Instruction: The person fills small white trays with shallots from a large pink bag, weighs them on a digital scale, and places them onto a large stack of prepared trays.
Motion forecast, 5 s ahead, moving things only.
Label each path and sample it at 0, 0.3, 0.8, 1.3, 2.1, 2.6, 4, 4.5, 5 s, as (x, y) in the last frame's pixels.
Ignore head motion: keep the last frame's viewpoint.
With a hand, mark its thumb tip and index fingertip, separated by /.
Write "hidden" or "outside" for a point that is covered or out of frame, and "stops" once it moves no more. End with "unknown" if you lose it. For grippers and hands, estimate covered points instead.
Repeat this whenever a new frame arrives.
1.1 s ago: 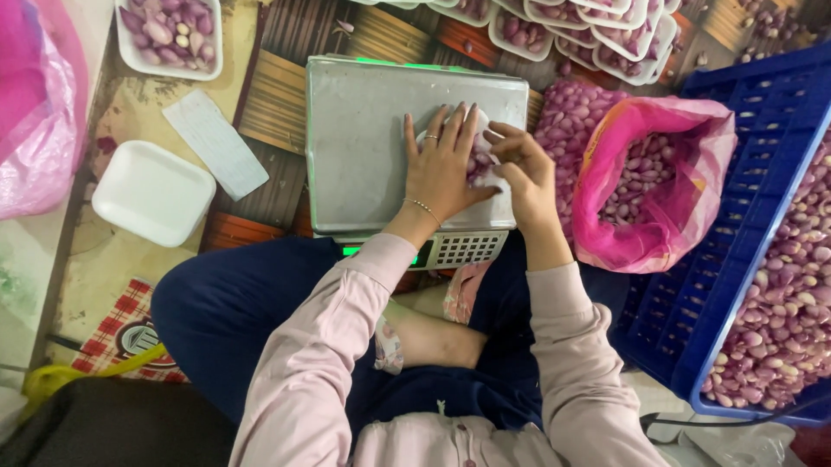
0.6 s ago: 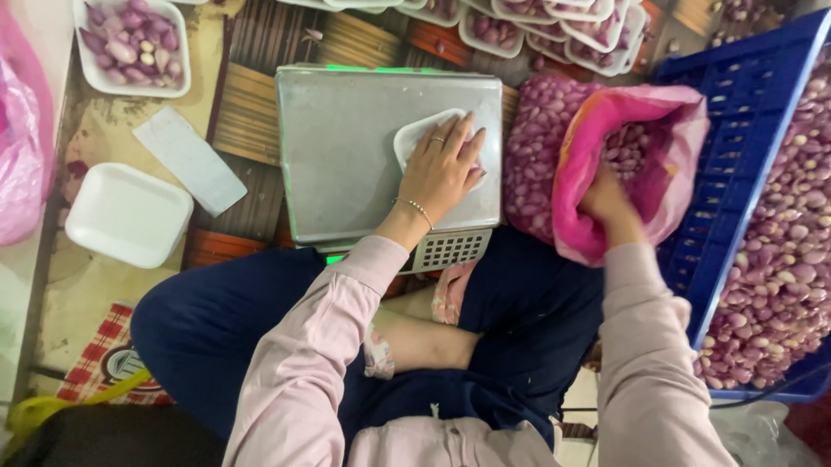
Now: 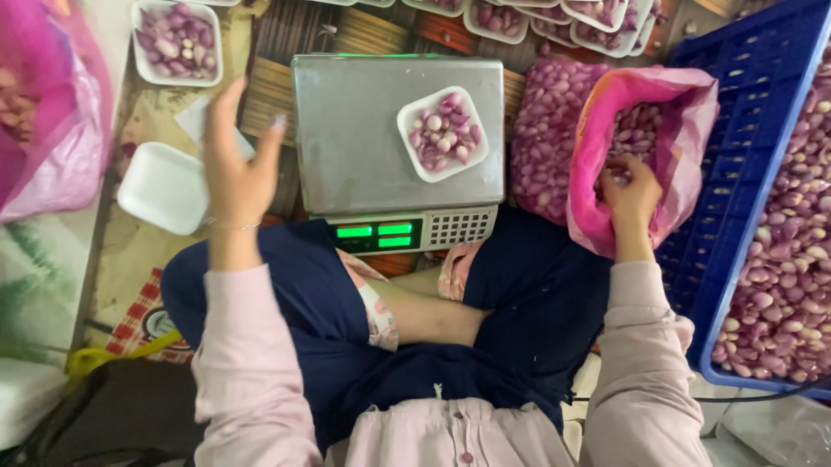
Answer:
white tray of shallots: (443, 134) (443, 134) (443, 134) (443, 134) (445, 134) (407, 94) (252, 40) (265, 36) (265, 36)
white foam tray: (165, 188) (165, 188) (165, 188) (165, 188) (165, 188) (165, 188) (165, 188) (165, 188) (191, 188)
left hand: (279, 119)/(245, 80) (205, 170)/(191, 154) (246, 161)/(231, 145) (254, 158)/(241, 145) (256, 158)/(243, 146) (222, 134)/(199, 120) (234, 111)/(213, 97) (249, 130)/(175, 95) (261, 194)/(159, 150)
right hand: (606, 172)/(608, 165) (688, 147)/(661, 158) (442, 130)/(431, 121) (519, 140)/(517, 119) (443, 176)/(485, 121) (377, 143)/(401, 51) (259, 74)/(225, 2) (579, 193)/(602, 173) (617, 303)/(634, 293)

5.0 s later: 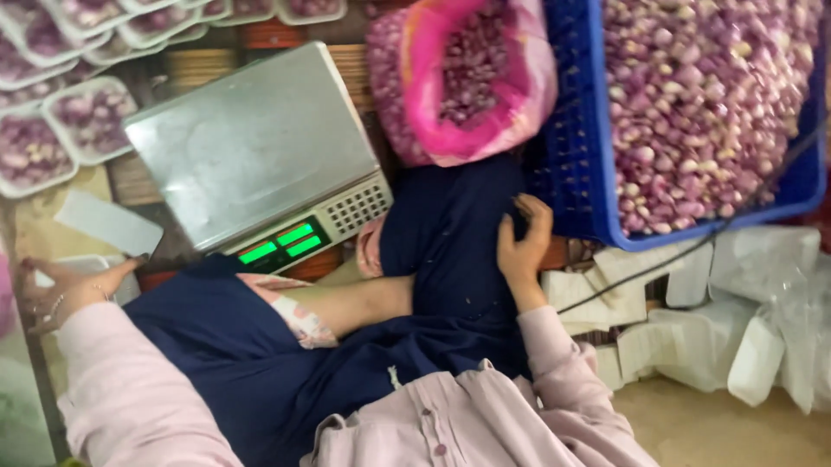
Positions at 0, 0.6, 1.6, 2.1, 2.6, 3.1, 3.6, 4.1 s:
white foam tray: (83, 280) (260, 146) (269, 152) (269, 152) (269, 152) (269, 152) (277, 143) (298, 136)
handful of shallots: hidden hidden hidden hidden hidden (460, 87) (390, 48) (271, 148)
left hand: (142, 259)/(25, 260) (326, 166)/(256, 102) (81, 329)/(23, 334) (87, 330)/(34, 336) (92, 328)/(49, 334) (90, 324)/(38, 328) (280, 184)/(208, 104) (293, 168)/(237, 95)
right hand: (511, 218)/(519, 202) (467, 90)/(457, 77) (418, 137)/(414, 123) (423, 139)/(414, 126) (425, 137)/(415, 126) (446, 85)/(450, 72) (385, 53)/(398, 38) (262, 157)/(247, 139)

